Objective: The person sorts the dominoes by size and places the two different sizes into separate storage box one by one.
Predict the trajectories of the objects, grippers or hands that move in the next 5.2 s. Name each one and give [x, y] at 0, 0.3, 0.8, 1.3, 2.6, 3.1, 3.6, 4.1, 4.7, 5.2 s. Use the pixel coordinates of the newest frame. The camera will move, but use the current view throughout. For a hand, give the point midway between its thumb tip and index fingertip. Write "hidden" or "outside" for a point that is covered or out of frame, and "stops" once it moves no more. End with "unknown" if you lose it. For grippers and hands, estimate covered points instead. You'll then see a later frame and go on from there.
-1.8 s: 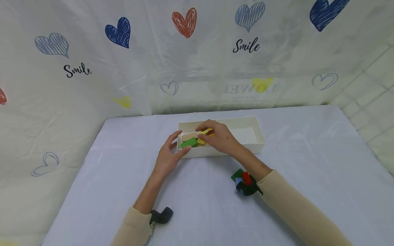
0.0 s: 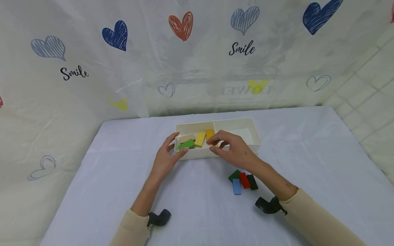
black domino: [252, 182] [252, 182] [252, 182] [252, 182] [252, 182] [252, 182] [251, 180] [250, 176] [246, 165] [244, 156]
right hand: [214, 147] [219, 151] [225, 156] [232, 160] [247, 171] [248, 176] [251, 181] [251, 175] [249, 168] [247, 160]

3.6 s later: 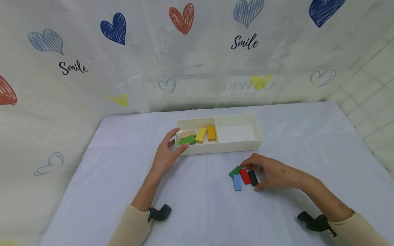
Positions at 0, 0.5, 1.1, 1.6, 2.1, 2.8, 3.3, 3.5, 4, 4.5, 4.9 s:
black domino: [253, 178] [252, 174] [248, 163] [246, 154] [245, 147] [243, 140] [237, 134] [235, 133] [231, 131] [229, 127] [226, 125]
right hand: [253, 178] [253, 172] [251, 165] [249, 158] [248, 149] [245, 142] [240, 136] [239, 135] [235, 132] [232, 129] [229, 126]

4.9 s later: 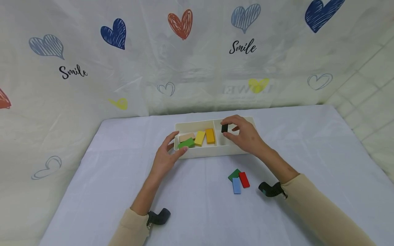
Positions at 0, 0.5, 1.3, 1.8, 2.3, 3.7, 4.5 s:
black domino: [225, 128] [222, 126] [219, 136] stops
right hand: [228, 129] [225, 128] [221, 127] [223, 127] [227, 131] [234, 149] [239, 157]

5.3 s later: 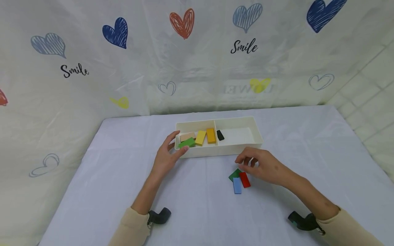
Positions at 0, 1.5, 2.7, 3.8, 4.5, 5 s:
red domino: [245, 180] [246, 183] [241, 164] [241, 144] [239, 137] [237, 134]
right hand: [244, 167] [248, 185] [244, 167] [244, 145] [243, 140] [241, 138]

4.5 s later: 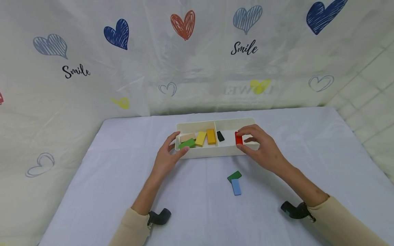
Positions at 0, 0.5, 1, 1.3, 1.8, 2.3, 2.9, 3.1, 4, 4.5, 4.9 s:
red domino: [239, 138] [237, 135] [235, 131] [233, 128] [232, 125] [230, 126] [229, 136] stops
right hand: [243, 141] [241, 138] [239, 134] [237, 132] [236, 129] [234, 129] [235, 128] [235, 128] [236, 134] [236, 142] [235, 149]

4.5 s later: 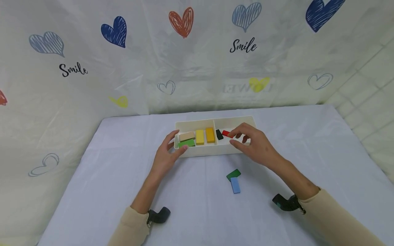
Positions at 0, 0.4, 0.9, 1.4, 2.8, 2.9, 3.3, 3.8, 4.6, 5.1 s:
dark green domino: [233, 174] [233, 174] [233, 174] [233, 174] [232, 172] [233, 171] [232, 168] [231, 163] [232, 152] [233, 145]
right hand: [235, 140] [235, 148] [235, 156] [236, 164] [239, 175] [239, 173] [240, 170] [239, 165] [239, 156] [240, 149]

